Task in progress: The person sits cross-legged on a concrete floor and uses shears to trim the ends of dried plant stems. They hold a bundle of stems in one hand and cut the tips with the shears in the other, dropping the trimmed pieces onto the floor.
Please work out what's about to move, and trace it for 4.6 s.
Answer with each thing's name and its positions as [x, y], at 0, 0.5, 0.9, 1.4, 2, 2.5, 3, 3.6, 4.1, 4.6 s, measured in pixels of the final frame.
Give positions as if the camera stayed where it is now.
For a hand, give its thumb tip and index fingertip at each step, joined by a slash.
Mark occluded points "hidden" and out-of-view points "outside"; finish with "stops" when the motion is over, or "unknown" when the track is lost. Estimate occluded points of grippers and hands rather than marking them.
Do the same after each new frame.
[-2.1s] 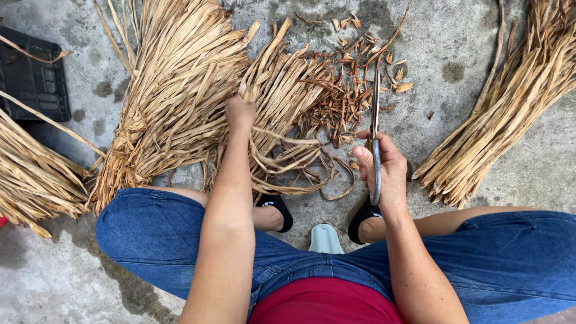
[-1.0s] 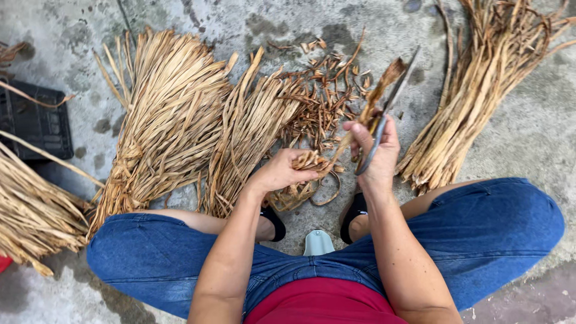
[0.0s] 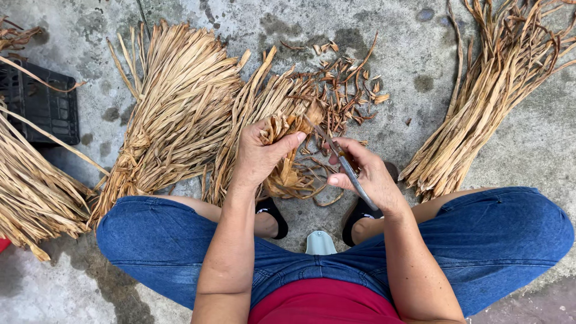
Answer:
metal shears: [340, 157] [342, 158] [351, 144] [383, 140] [341, 147] [335, 156] [339, 151] [343, 150] [391, 130] [415, 130]
handful of dried stems: [286, 148] [290, 149] [291, 150] [325, 159] [307, 148] [304, 148] [307, 149] [318, 150] [347, 155] [352, 158]
left hand: [301, 137]/[298, 128] [303, 135]/[299, 126] [302, 134]/[299, 127] [343, 159]/[339, 146] [318, 137]/[316, 129] [315, 135]/[314, 128] [318, 136]/[315, 129] [336, 144]/[339, 127] [387, 275]/[406, 231] outside
right hand: [328, 181]/[330, 143] [327, 179]/[327, 154] [333, 166]/[339, 145] [347, 152]/[371, 130] [317, 173]/[340, 134] [314, 179]/[335, 143] [320, 170]/[332, 148] [321, 168]/[336, 137] [348, 141]/[368, 126] [369, 137]/[389, 124]

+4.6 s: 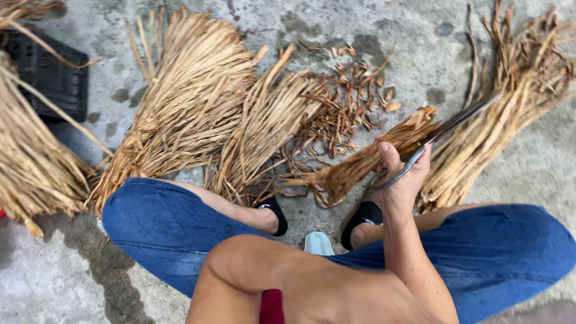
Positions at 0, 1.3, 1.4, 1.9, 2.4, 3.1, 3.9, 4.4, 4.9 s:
metal shears: [430, 140] [462, 151] [450, 152] [498, 131] [394, 64] [393, 71] [406, 80] [423, 71] [429, 69]
handful of dried stems: [364, 162] [325, 79] [317, 69] [256, 2] [292, 42] [302, 45] [295, 49] stops
left hand: outside outside outside outside [325, 7]/outside [340, 31]/[345, 16] [332, 33]/[335, 26] [337, 49]/[339, 41] [331, 30]/[344, 29]
right hand: [384, 142]/[405, 132] [427, 142]/[435, 139] [421, 143]/[425, 141] [456, 135]/[479, 113] [367, 96]/[398, 47] [369, 102]/[398, 58] [378, 102]/[392, 72] [391, 93]/[406, 62] [400, 88]/[405, 72]

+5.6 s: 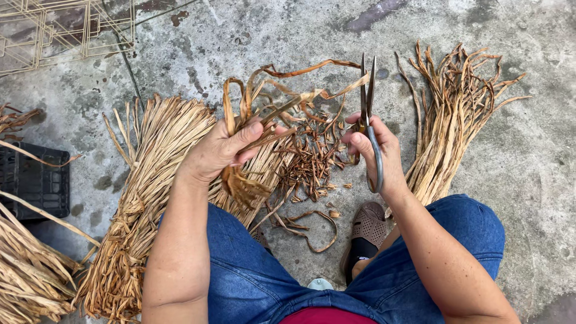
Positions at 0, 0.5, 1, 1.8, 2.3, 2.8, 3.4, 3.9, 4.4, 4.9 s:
metal shears: [366, 124] [387, 125] [391, 125] [329, 177] [354, 145] [351, 159] [331, 166] [328, 168] [327, 168] [370, 143]
handful of dried stems: [239, 144] [213, 147] [205, 146] [244, 145] [252, 143] [263, 143] [273, 153] [276, 159] [278, 163] [257, 151]
left hand: [263, 127]/[280, 133] [237, 129]/[242, 132] [226, 129]/[233, 133] [269, 149]/[271, 139] [277, 153]/[278, 142] [282, 149]/[272, 151] [286, 149]/[273, 168] [278, 142]/[292, 152] [282, 148]/[286, 167] [259, 134]/[286, 134]
right hand: [351, 135]/[349, 122] [359, 140]/[368, 121] [366, 141]/[374, 124] [321, 202]/[320, 174] [339, 164]/[338, 151] [339, 182]/[346, 150] [324, 192]/[333, 158] [322, 191]/[329, 162] [318, 195]/[329, 163] [352, 159]/[348, 149]

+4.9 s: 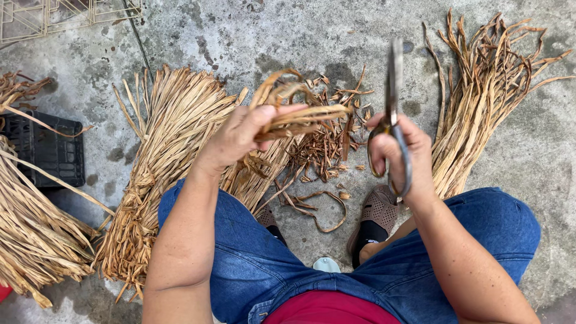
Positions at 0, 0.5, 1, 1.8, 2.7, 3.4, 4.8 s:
metal shears: [393, 121] [322, 164] [338, 143] [320, 154] [319, 141] [325, 187] [321, 206]
handful of dried stems: [270, 126] [238, 117] [260, 130] [253, 134] [275, 158] [223, 119] [374, 140]
left hand: [272, 107]/[301, 108] [224, 89]/[263, 89] [256, 106]/[292, 115] [240, 109]/[286, 114] [261, 133]/[305, 144] [186, 81]/[230, 93] unknown
right hand: [372, 138]/[367, 127] [332, 163]/[308, 172] [354, 142]/[323, 154] [337, 145]/[305, 164] [346, 131]/[300, 143] [315, 195]/[329, 187] [370, 149]/[365, 159]

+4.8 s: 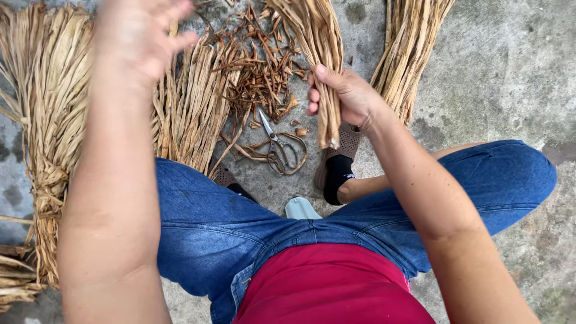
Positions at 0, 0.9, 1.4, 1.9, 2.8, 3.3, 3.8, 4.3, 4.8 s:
metal shears: [276, 142] [276, 142] [276, 142] [276, 142] [276, 142] [276, 142] [276, 142] [266, 134] [268, 133]
handful of dried stems: [320, 54] [294, 67] [286, 64] [362, 20] [416, 48] hidden hidden hidden hidden
loose pile of dried stems: [196, 103] [196, 103] [196, 103] [196, 103] [196, 103] [196, 103] [196, 103] [180, 100] [175, 107]
right hand: [318, 67]/[313, 81] [312, 67]/[286, 88] [294, 98]/[283, 97] [355, 16]/[352, 20] [385, 88]/[412, 89] [373, 61]/[406, 42] [273, 154]/[283, 126] [262, 153]/[274, 128] [268, 144]/[274, 120]

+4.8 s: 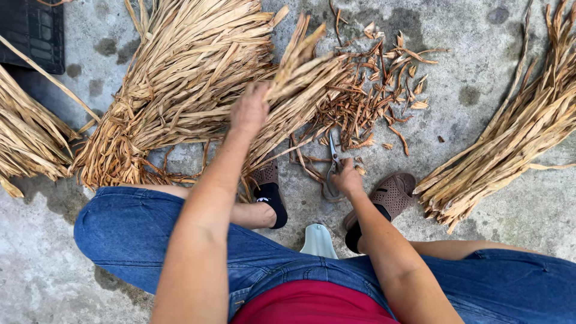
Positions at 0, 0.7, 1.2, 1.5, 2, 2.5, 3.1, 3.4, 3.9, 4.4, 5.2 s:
metal shears: [335, 162] [391, 135] [424, 126] [460, 113] [424, 151] [415, 157] [399, 148] [439, 146] [452, 126] [455, 124] [421, 133]
loose pile of dried stems: [284, 103] [270, 129] [274, 128] [320, 151] stops
single brown dried stem: hidden hidden hidden [340, 79] [366, 167] [370, 160] [364, 170] [337, 145] [281, 130] [314, 100] [348, 142]
left hand: [269, 103]/[272, 81] [276, 126]/[275, 121] [308, 131]/[302, 116] [336, 94]/[335, 91] [377, 159]/[388, 145] [382, 128]/[383, 122] [379, 129]/[375, 127] [346, 83]/[350, 86] [305, 106]/[300, 111] [341, 88]/[335, 74] [397, 105]/[381, 106]
right hand: [326, 171]/[343, 153] [387, 154]/[395, 132] [412, 147]/[417, 121] [429, 133]/[443, 104] [385, 169]/[417, 124] [366, 183]/[414, 131] [362, 175]/[405, 134] [401, 159]/[417, 127] [428, 134]/[427, 114] [426, 135]/[429, 116] [371, 155]/[424, 114]

